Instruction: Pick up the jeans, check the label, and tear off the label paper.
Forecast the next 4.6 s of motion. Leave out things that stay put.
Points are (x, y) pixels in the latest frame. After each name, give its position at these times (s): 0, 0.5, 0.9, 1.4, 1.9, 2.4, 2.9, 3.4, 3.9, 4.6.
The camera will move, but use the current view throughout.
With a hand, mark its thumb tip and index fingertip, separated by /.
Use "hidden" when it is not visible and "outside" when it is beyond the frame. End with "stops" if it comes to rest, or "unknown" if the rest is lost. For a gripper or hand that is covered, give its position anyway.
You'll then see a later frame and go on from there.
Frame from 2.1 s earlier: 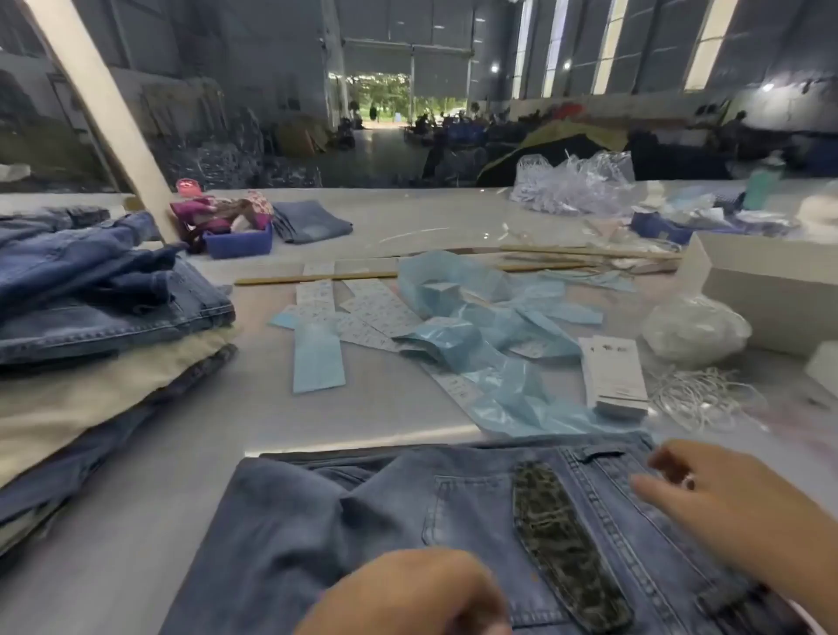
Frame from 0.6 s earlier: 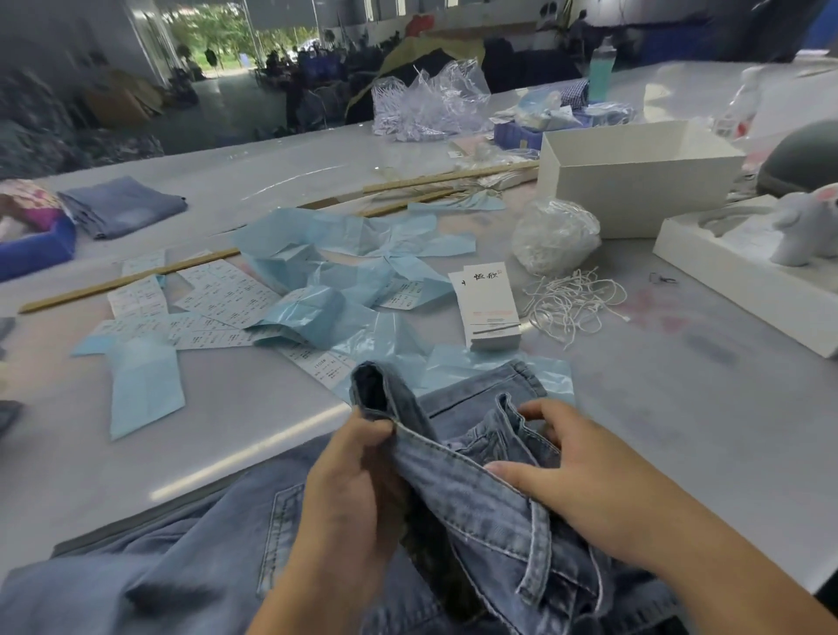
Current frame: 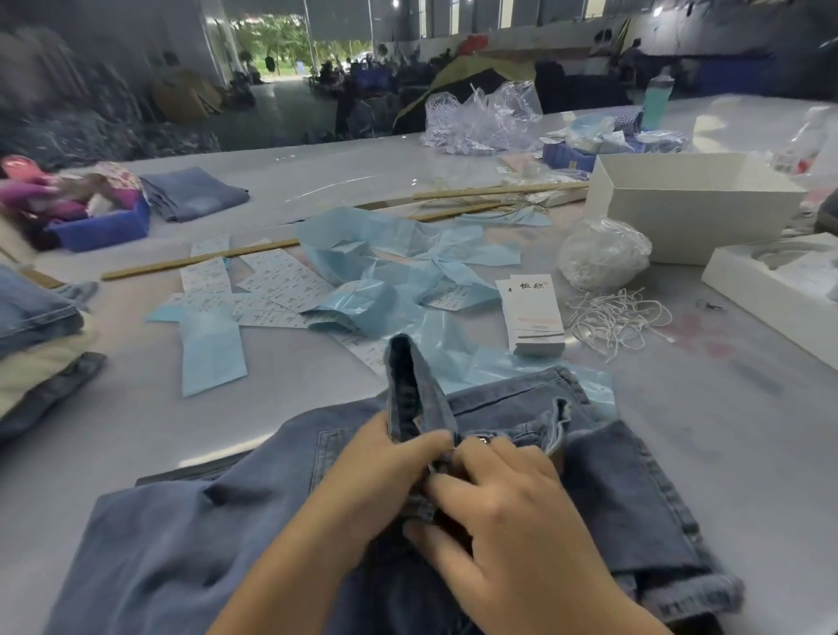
blue jeans with camouflage pocket flap: (406, 524) (417, 539) (424, 533) (395, 547) (378, 571) (379, 470) (402, 384) stops
blue backing strip of XS size stickers: (386, 321) (386, 321) (386, 321) (386, 321) (386, 321) (386, 321) (373, 308) (345, 305) (339, 301) (337, 301)
left hand: (459, 434)/(457, 430) (439, 439)/(434, 420) (485, 395)/(468, 420) (415, 431)/(441, 425) (419, 438)/(441, 429) (504, 419)/(511, 421) (382, 350)/(388, 340) (356, 322)/(351, 320) (376, 335)/(386, 305) (332, 285)/(335, 275)
right hand: (409, 539)/(424, 526) (476, 446)/(464, 430) (488, 423)/(463, 402) (482, 421)/(459, 404) (477, 427)/(453, 412) (523, 402)/(503, 364) (416, 331)/(425, 308) (376, 363)/(357, 325) (367, 316)/(376, 297) (361, 326)/(349, 302)

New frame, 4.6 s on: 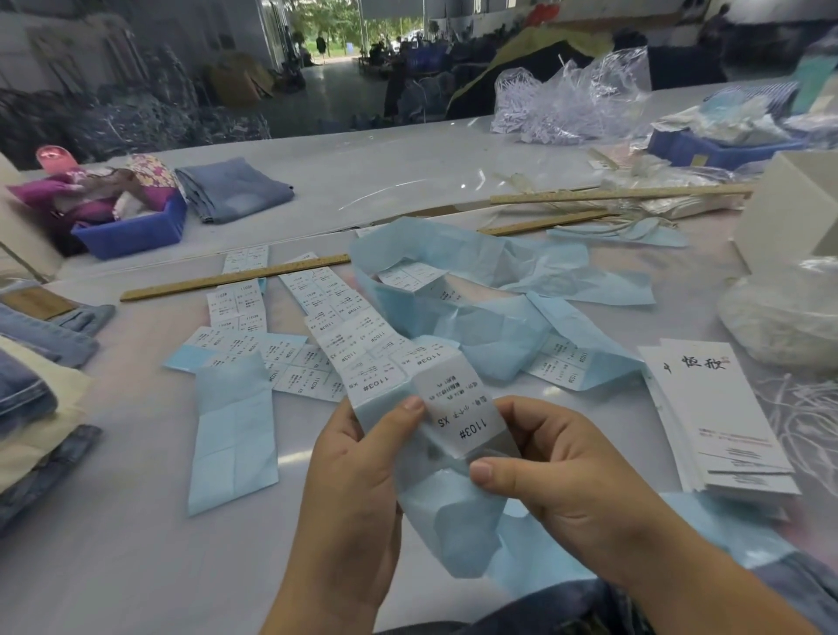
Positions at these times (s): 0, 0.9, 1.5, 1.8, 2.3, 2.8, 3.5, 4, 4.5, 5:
blue backing strip of XS size stickers: (426, 419) (382, 401) (361, 384) (372, 366) (361, 388) (363, 367) (300, 416) (324, 399) (281, 421) (281, 421)
blue backing strip of M size stickers: (458, 314) (458, 314) (458, 314) (458, 314) (458, 314) (458, 314) (458, 314) (458, 317) (437, 299) (439, 342)
left hand: (423, 403)/(422, 369) (406, 461)/(392, 443) (388, 450)/(388, 428) (429, 429)/(404, 389) (389, 443)/(406, 429) (395, 458)/(405, 432) (394, 422)/(397, 405) (416, 425)/(406, 466) (432, 364)/(454, 414) (425, 395)/(393, 395)
right hand: (473, 484)/(449, 429) (487, 470)/(468, 432) (445, 371)/(441, 363) (490, 409)/(480, 385) (482, 397)/(466, 404) (519, 371)/(486, 373) (464, 388)/(423, 420) (501, 349)/(496, 298) (461, 400)/(440, 386) (419, 481)/(366, 452)

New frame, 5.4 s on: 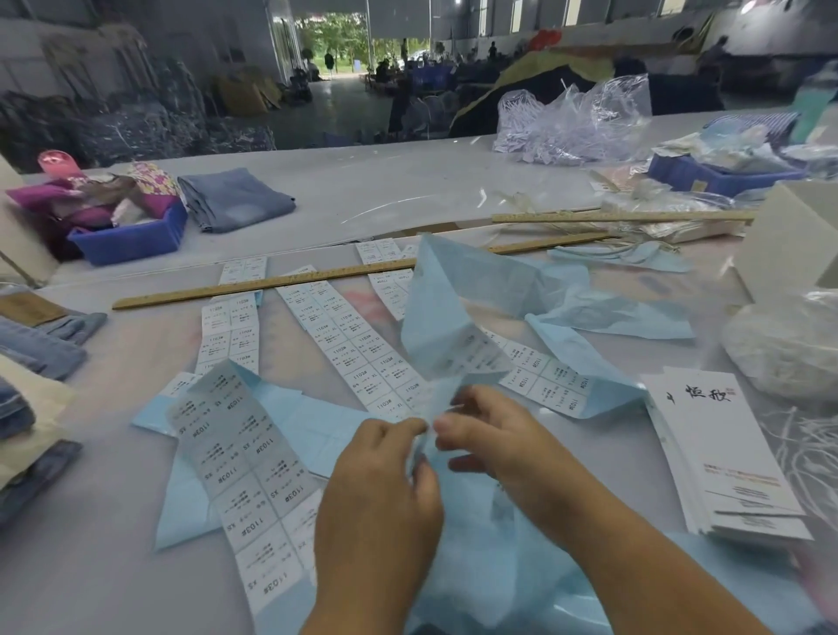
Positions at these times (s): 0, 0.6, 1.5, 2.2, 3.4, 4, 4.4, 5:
blue backing strip of M size stickers: (445, 373) (441, 390) (441, 391) (451, 393) (498, 377) stops
small white size sticker: hidden (428, 421) (411, 414) (395, 398) (733, 431) (730, 440) (723, 435) (714, 437)
left hand: (425, 452)/(431, 420) (399, 430)/(426, 420) (440, 450)/(428, 451) (372, 413)/(380, 424) (695, 447)/(698, 452) (693, 442)/(694, 451) (694, 444)/(694, 451) (700, 444)/(703, 446)
right hand: (430, 433)/(423, 414) (456, 445)/(426, 395) (447, 456)/(433, 404) (482, 438)/(470, 392) (753, 425)/(763, 448) (755, 433)/(763, 447) (750, 435)/(760, 452) (738, 433)/(727, 403)

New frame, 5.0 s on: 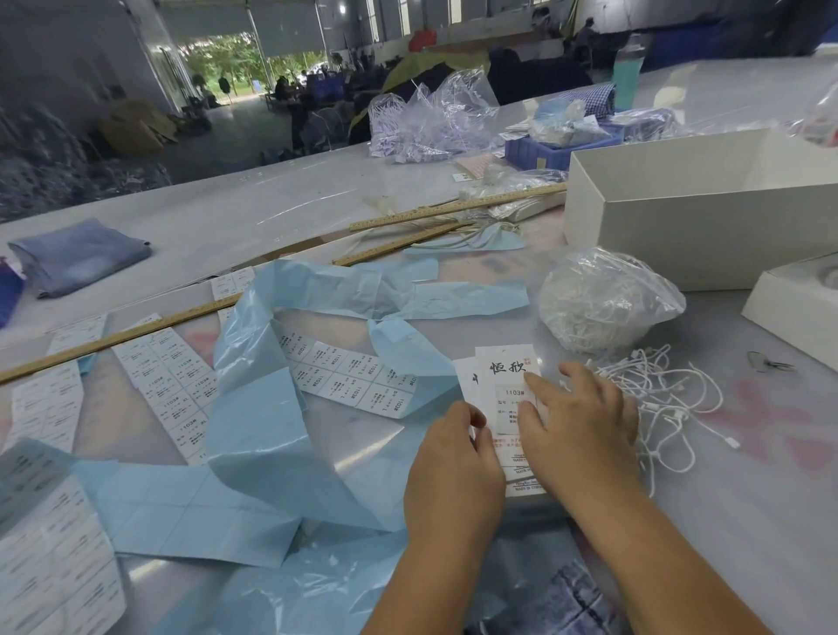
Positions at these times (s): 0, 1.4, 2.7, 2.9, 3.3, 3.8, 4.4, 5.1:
small white size sticker: (513, 407) (490, 396) (482, 406) (488, 405) (457, 397) (453, 411) outside outside
white hang tag with black characters: (513, 412) (491, 392) (485, 400) (485, 399) (460, 389) (452, 407) outside hidden
second white hang tag with black characters: hidden (529, 421) (532, 413) (534, 414) (519, 402) (503, 411) stops
white tag string: hidden hidden (570, 462) (568, 456) (556, 457) (577, 457) outside hidden
left hand: (484, 421)/(487, 421) (483, 412)/(469, 424) (446, 399)/(455, 403) (460, 403)/(459, 407) (433, 380)/(435, 395) (429, 392)/(429, 402) outside unknown
right hand: (526, 400)/(524, 371) (588, 398)/(570, 403) (575, 374)/(578, 382) (575, 370)/(555, 372) (516, 384)/(535, 417) (569, 363)/(563, 377) outside unknown

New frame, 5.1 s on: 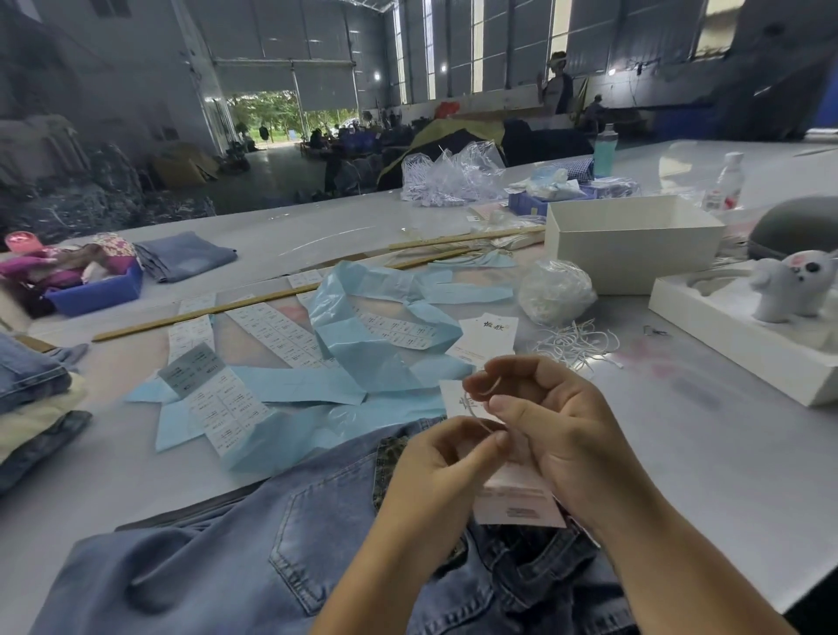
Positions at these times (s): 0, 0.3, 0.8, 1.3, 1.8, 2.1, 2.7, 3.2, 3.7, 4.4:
small white size sticker: (466, 437) (471, 471) (497, 520) (503, 555) (514, 567) (493, 588) (500, 582) (512, 584) (478, 628) outside
white hang tag with black characters: (504, 465) (471, 471) (494, 510) (500, 548) (521, 572) (498, 578) (502, 573) (512, 577) (481, 614) (484, 625)
white tag string: (482, 408) (516, 458) (496, 481) (538, 528) (512, 466) (505, 463) (512, 463) (517, 478) (510, 490) (504, 506)
left hand: (519, 438)/(521, 439) (477, 462)/(476, 478) (500, 478)/(508, 512) (508, 545)/(512, 531) (500, 497)/(490, 502) (491, 514)/(491, 463) (485, 506)/(509, 459) (500, 519)/(534, 481) (516, 512)/(525, 509) (497, 502)/(503, 524)
right hand: (492, 406)/(483, 374) (547, 409)/(554, 419) (506, 478)/(501, 499) (507, 503)/(537, 530) (521, 472)/(526, 498) (512, 459)/(504, 482) (510, 469)/(529, 519) (516, 494)/(549, 526) (505, 512)/(542, 552) (498, 532)/(532, 554)

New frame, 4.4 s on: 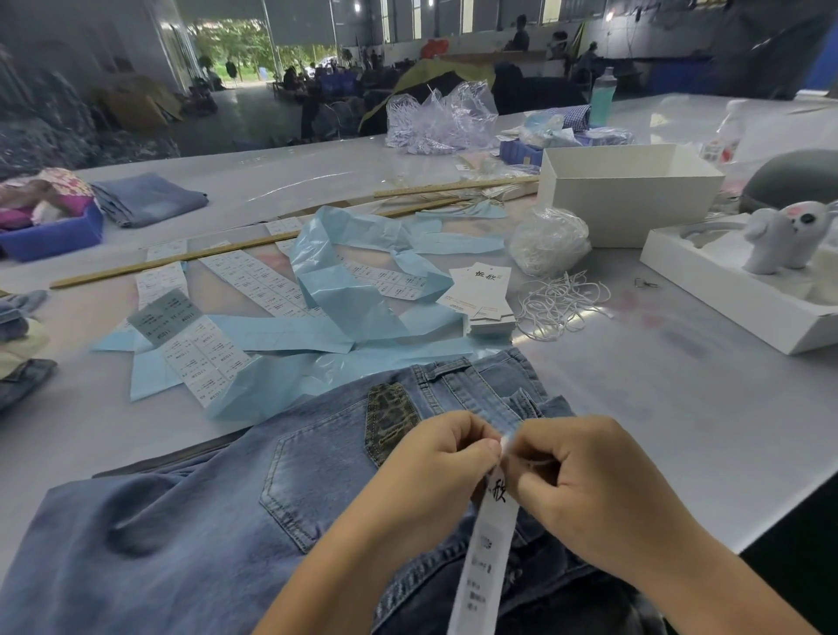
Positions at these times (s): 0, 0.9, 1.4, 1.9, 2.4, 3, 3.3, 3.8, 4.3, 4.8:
small white size sticker: (481, 570) (501, 559) (519, 554) (540, 568) (557, 567) (543, 556) (528, 538) (561, 529) (581, 534) (574, 545)
white hang tag with black characters: (483, 556) (505, 550) (526, 538) (540, 557) (551, 552) (539, 541) (528, 529) (560, 519) (576, 524) (572, 535)
white tag string: (504, 445) (534, 429) (564, 420) (538, 435) (520, 426) (504, 418) (483, 396) (533, 405) (524, 423) (512, 411)
left hand: (496, 442)/(502, 463) (526, 412)/(533, 426) (528, 404)/(527, 426) (517, 441)/(511, 447) (486, 430)/(502, 432) (487, 416)/(491, 427) (457, 380)/(458, 385) (521, 385)/(527, 392) (528, 405)/(528, 413) (511, 403)/(513, 404)
right hand: (499, 470)/(532, 490) (531, 443)/(539, 458) (553, 431)/(573, 432) (545, 456)/(543, 446) (512, 430)/(528, 411) (497, 426)/(518, 423) (514, 401)/(538, 414) (543, 412)/(547, 410) (515, 414)/(510, 376) (509, 416)/(499, 392)

